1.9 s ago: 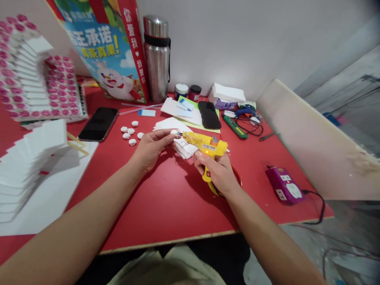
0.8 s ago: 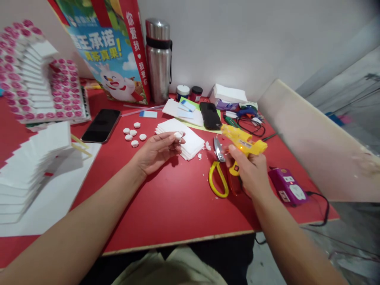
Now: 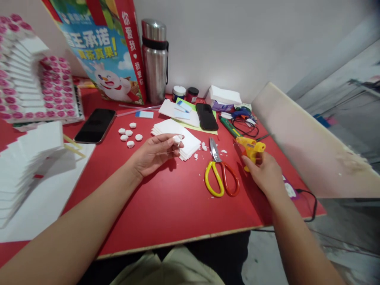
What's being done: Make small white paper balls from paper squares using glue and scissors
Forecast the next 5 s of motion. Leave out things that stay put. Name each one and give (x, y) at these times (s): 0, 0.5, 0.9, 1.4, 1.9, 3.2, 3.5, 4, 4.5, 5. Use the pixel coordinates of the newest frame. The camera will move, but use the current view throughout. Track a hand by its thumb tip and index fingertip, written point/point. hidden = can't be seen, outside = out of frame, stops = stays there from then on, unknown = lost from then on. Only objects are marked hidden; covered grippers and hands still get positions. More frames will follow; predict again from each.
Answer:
small white paper ball: (178, 140) (181, 142) (181, 144) (181, 145) (182, 145) (185, 151) stops
left hand: (176, 140)/(180, 138) (179, 141)/(182, 140) (182, 143)/(184, 143) (183, 145)/(184, 144) (182, 143)/(183, 146) (186, 149)/(184, 148) (185, 149)/(185, 149) (183, 146)/(183, 149) (183, 145)/(182, 149) (184, 147)/(185, 148)
right hand: (244, 157)/(252, 157) (190, 151)/(180, 133) (187, 154)/(178, 138) (187, 157)/(179, 139) (189, 155)/(182, 144) (188, 151)/(189, 154) stops

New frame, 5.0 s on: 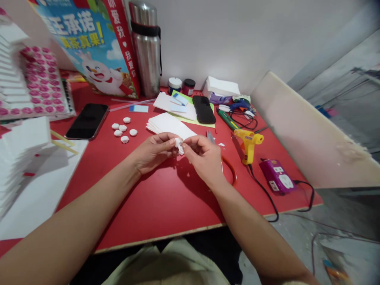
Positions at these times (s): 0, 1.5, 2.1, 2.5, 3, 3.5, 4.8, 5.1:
yellow hot glue gun: (248, 140) (251, 141) (223, 159) (218, 157) (217, 157) (215, 157) (232, 152) (252, 143)
right hand: (182, 145)/(183, 147) (241, 149)/(245, 151) (212, 164)/(212, 181) (207, 161)/(210, 178) (204, 161)/(209, 178) (202, 161)/(210, 179) (219, 156)/(219, 165) (240, 144)/(242, 149)

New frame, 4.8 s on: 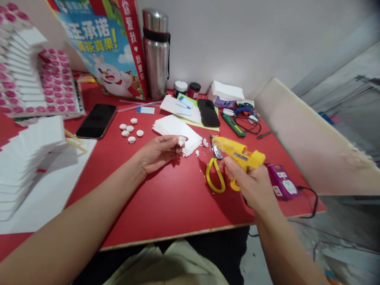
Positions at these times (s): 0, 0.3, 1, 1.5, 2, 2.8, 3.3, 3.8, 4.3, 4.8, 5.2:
yellow hot glue gun: (239, 156) (256, 147) (254, 149) stops
small white paper ball: (181, 142) (182, 142) (182, 141) (180, 137) (182, 140) (179, 139) (181, 138) (184, 142) (186, 148) stops
left hand: (182, 139)/(185, 141) (183, 140)/(185, 139) (183, 140)/(186, 140) (180, 136)/(182, 135) (183, 139)/(185, 138) (181, 137)/(181, 137) (182, 137)/(181, 134) (187, 142)/(186, 136) (188, 145)/(188, 143) (188, 147)/(186, 147) (188, 147)/(186, 146)
right hand: (225, 159)/(224, 168) (245, 148)/(246, 154) (259, 167)/(272, 153) (191, 139)/(182, 134) (191, 143)/(180, 139) (187, 148)/(176, 134) (194, 142)/(188, 134) (197, 133)/(199, 144) (188, 138)/(192, 149) (186, 141)/(191, 151) (184, 141)/(190, 152)

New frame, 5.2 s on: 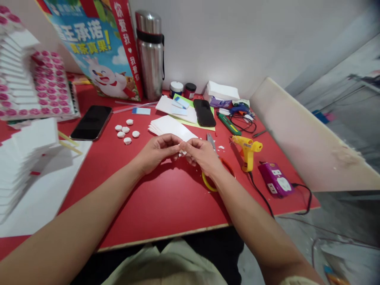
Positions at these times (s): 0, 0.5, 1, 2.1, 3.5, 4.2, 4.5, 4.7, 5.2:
small white paper ball: (181, 150) (181, 146) (180, 145) (178, 143) (179, 143) (180, 142) (181, 144) stops
left hand: (183, 147)/(181, 146) (181, 142)/(180, 143) (180, 141)/(179, 143) (180, 145)/(182, 140) (185, 145)/(182, 140) (182, 141)/(182, 138) (184, 143)/(185, 140) (184, 143)/(185, 142) (181, 144)/(182, 138)
right hand: (179, 141)/(185, 152) (183, 138)/(186, 149) (180, 142)/(184, 151) (180, 141)/(184, 139) (182, 140)/(184, 143) (181, 143)/(183, 138) (179, 144)/(182, 141) stops

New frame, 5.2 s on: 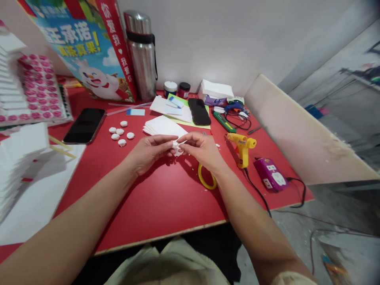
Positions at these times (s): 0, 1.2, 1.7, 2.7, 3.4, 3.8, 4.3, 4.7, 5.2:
small white paper ball: (176, 145) (173, 140) (177, 145) (187, 154) (190, 158) (189, 153) (186, 152) stops
scissors with yellow and red handles: (211, 162) (217, 168) (202, 171) (206, 181) (207, 175) (221, 171) (211, 172) stops
left hand: (176, 144)/(177, 137) (176, 144)/(173, 139) (182, 149)/(173, 143) (193, 159)/(183, 152) (196, 162)/(185, 156) (190, 154)/(188, 149) (187, 154)/(187, 146) (190, 159)/(187, 151) (189, 159)/(186, 152)
right hand: (179, 145)/(179, 143) (208, 173)/(214, 160) (190, 176)/(201, 167) (198, 183)/(205, 173) (191, 183)/(206, 172) (205, 176)/(218, 165) (196, 185)/(208, 166) stops

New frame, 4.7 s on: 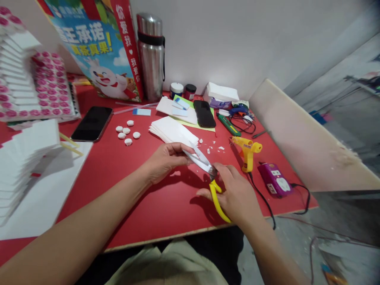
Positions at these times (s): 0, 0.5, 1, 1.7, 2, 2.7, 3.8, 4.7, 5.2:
small white paper ball: (189, 154) (191, 156) (193, 153) (191, 155) (191, 156) (193, 155) (181, 142) (182, 146) (180, 142)
scissors with yellow and red handles: (214, 176) (214, 176) (224, 174) (214, 174) (214, 175) (224, 163) (220, 159) stops
left hand: (197, 161)/(194, 153) (196, 161)/(193, 154) (194, 158)/(193, 148) (193, 159)/(192, 154) (194, 160)/(193, 155) (192, 159)/(194, 150) (184, 143)/(182, 137) (182, 141)/(181, 140) (186, 144)/(186, 139)
right hand: (198, 188)/(213, 165) (199, 187)/(213, 167) (206, 180)/(220, 166) (199, 187)/(212, 165) (199, 186)/(212, 166) (222, 167)/(227, 162) (180, 144)/(183, 142) (180, 147)/(180, 142) (184, 144)/(184, 142)

